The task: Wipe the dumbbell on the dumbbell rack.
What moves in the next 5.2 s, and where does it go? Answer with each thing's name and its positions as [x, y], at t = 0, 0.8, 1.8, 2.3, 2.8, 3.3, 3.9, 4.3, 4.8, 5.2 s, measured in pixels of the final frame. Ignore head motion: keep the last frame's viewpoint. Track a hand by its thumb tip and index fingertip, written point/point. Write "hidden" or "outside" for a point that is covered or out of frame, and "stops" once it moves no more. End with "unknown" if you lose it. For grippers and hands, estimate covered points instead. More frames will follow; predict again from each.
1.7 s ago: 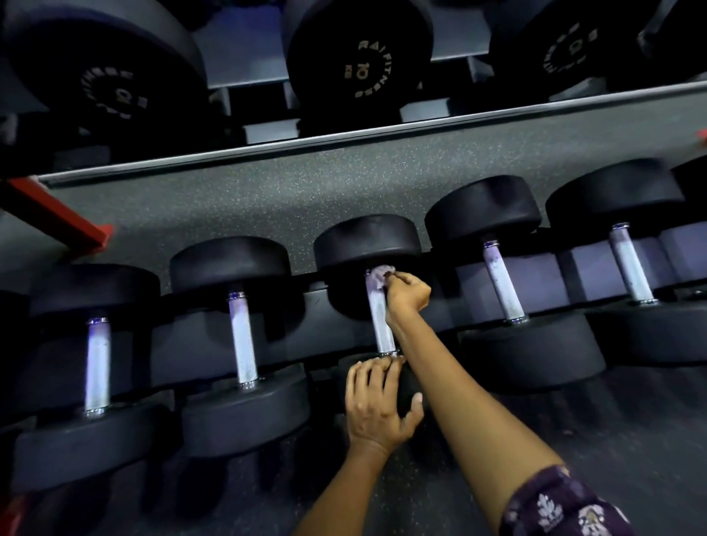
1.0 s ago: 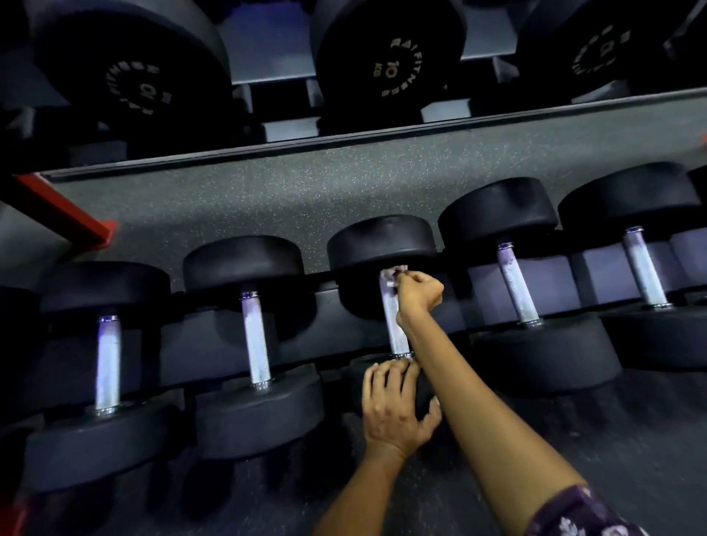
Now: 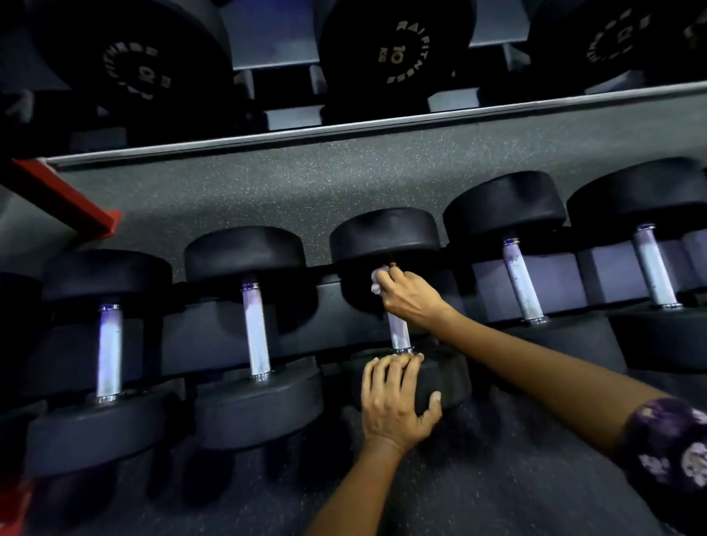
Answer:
small crumpled white wipe: [378, 281] [375, 314] [409, 326] [395, 278] [400, 295] [418, 335] [576, 300] [555, 267] [524, 268] [521, 262]
left hand: [433, 386]/[416, 353] [432, 381]/[416, 352] [432, 383]/[415, 354] [433, 379]/[413, 353] [433, 384]/[416, 353] [428, 385]/[410, 354] [577, 340]/[550, 327] [570, 322]/[543, 317] [554, 317]/[543, 314] [554, 317]/[531, 309]
right hand: [394, 292]/[399, 294] [377, 303]/[379, 302] [404, 322]/[414, 326] [401, 280]/[401, 278] [404, 298]/[398, 291] [420, 325]/[413, 318] [578, 295]/[566, 282] [564, 271]/[559, 259] [527, 263]/[524, 266] [521, 259]/[515, 257]

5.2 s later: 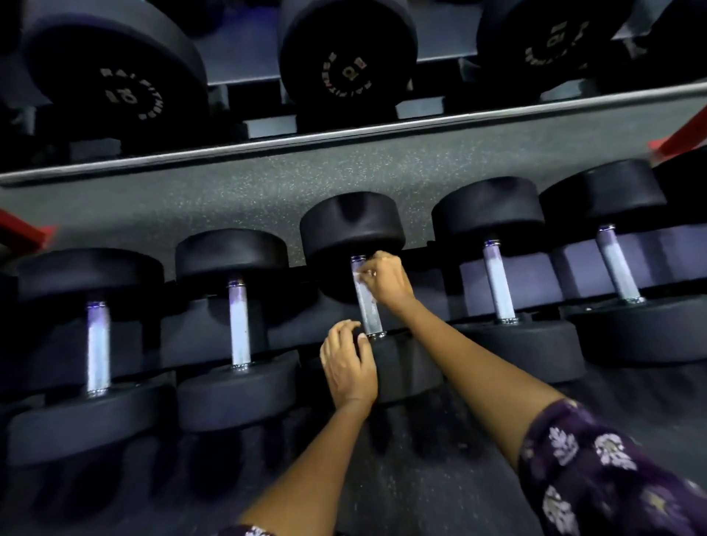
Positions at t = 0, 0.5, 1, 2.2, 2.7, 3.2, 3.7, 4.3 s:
small crumpled white wipe: [363, 279] [357, 281] [361, 289] [357, 281] [372, 300] [371, 277] [384, 320] [381, 326]
left hand: [359, 334]/[358, 325] [360, 334]/[369, 335] [417, 370]/[393, 330] [404, 374]/[384, 334] stops
right hand: [362, 276]/[359, 274] [368, 292]/[362, 294] [362, 291]/[362, 287] [363, 286]/[364, 287] [371, 294]/[372, 294] [371, 263]/[369, 268] [385, 316]/[385, 313] [388, 314]/[390, 315]

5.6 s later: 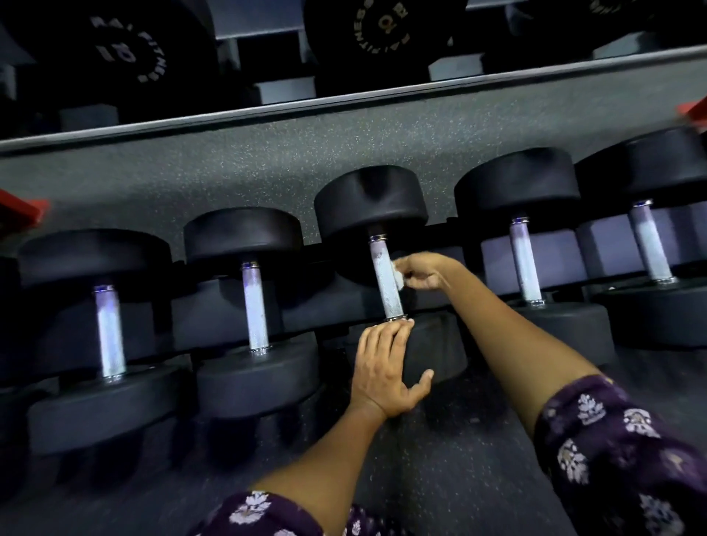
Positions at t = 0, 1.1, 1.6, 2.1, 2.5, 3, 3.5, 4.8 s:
small crumpled white wipe: [398, 277] [393, 263] [371, 272] [369, 260] [366, 258] [381, 307] [389, 317] [406, 311]
right hand: [397, 280]/[385, 276] [393, 262]/[384, 253] [382, 283]/[376, 282] [383, 260]/[376, 262] [373, 258]/[370, 254] [380, 299]/[379, 287] [385, 313]/[382, 315] [412, 301]/[417, 309]

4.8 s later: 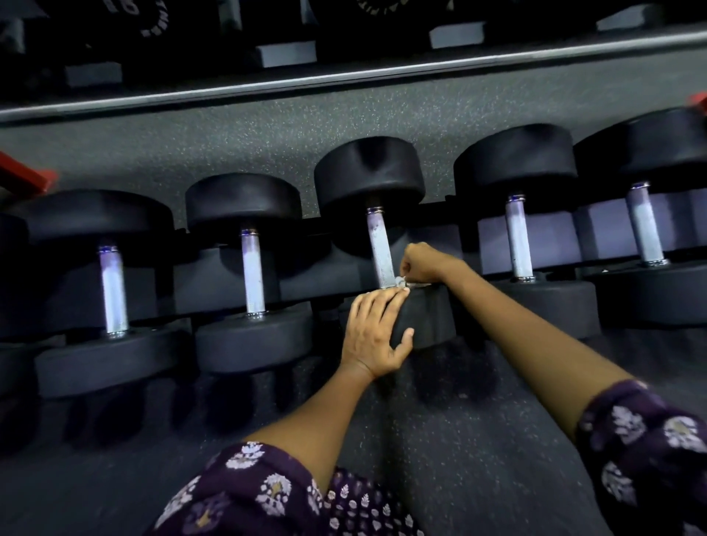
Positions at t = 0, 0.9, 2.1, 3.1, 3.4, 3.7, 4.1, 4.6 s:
small crumpled white wipe: [401, 283] [397, 283] [379, 260] [386, 229] [390, 226] [393, 232] [388, 237] [367, 233]
right hand: [407, 274]/[412, 282] [399, 278]/[395, 278] [394, 234]/[373, 247] [398, 225]/[389, 216] [403, 221]/[401, 212] [393, 228]/[390, 217] [384, 227]/[377, 225] [377, 232]/[366, 225]

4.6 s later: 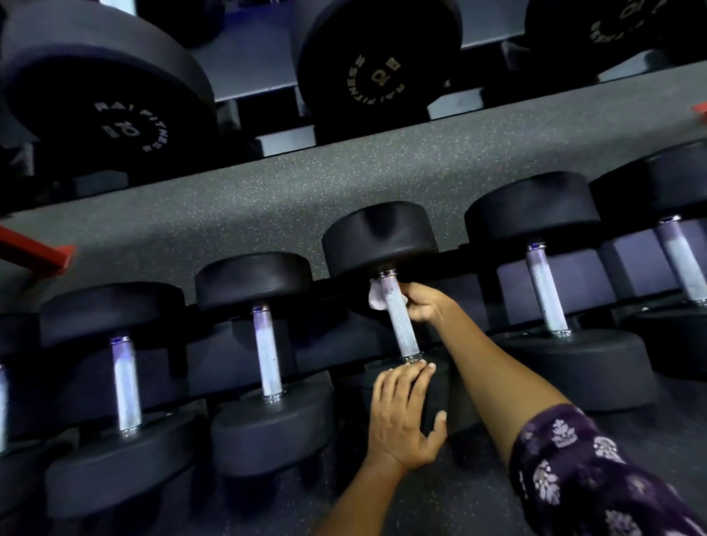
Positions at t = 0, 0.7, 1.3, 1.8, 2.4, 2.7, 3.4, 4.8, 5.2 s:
small crumpled white wipe: [380, 295] [408, 296] [397, 287] [400, 287] [409, 302] [399, 332] [404, 341] [388, 301] [384, 287]
right hand: [391, 292]/[379, 288] [399, 290]/[404, 291] [396, 283]/[393, 285] [399, 281]/[398, 284] [402, 287]/[402, 287] [415, 318]/[407, 314] [426, 339]/[405, 341] [400, 303]/[396, 300] [397, 305]/[399, 303]

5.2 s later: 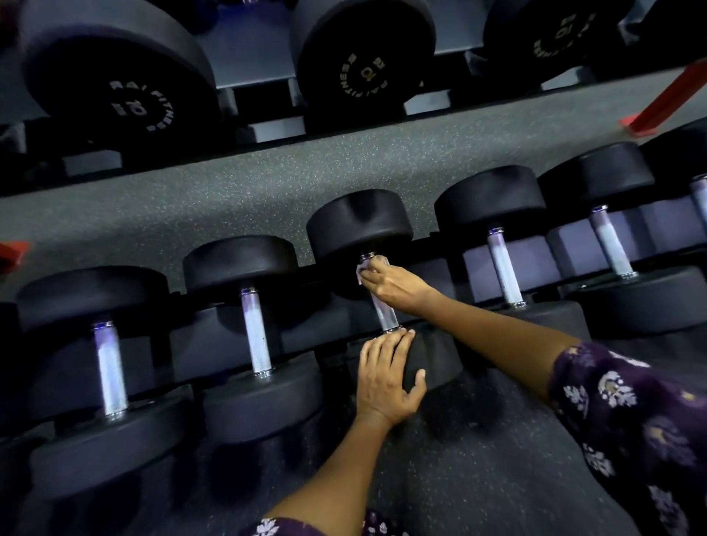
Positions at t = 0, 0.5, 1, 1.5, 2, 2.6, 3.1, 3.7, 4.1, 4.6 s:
small crumpled white wipe: [366, 269] [384, 324] [398, 328] [398, 307] [389, 301] [368, 270] [371, 284] [393, 325] [404, 322] [389, 287]
right hand: [378, 284]/[379, 284] [390, 318]/[380, 322] [405, 321]/[389, 324] [402, 306]/[392, 303] [387, 305]/[395, 304] [377, 272]/[374, 270] [378, 283]/[377, 283] [409, 323]/[401, 324] [412, 319]/[412, 319] [391, 295]/[393, 289]

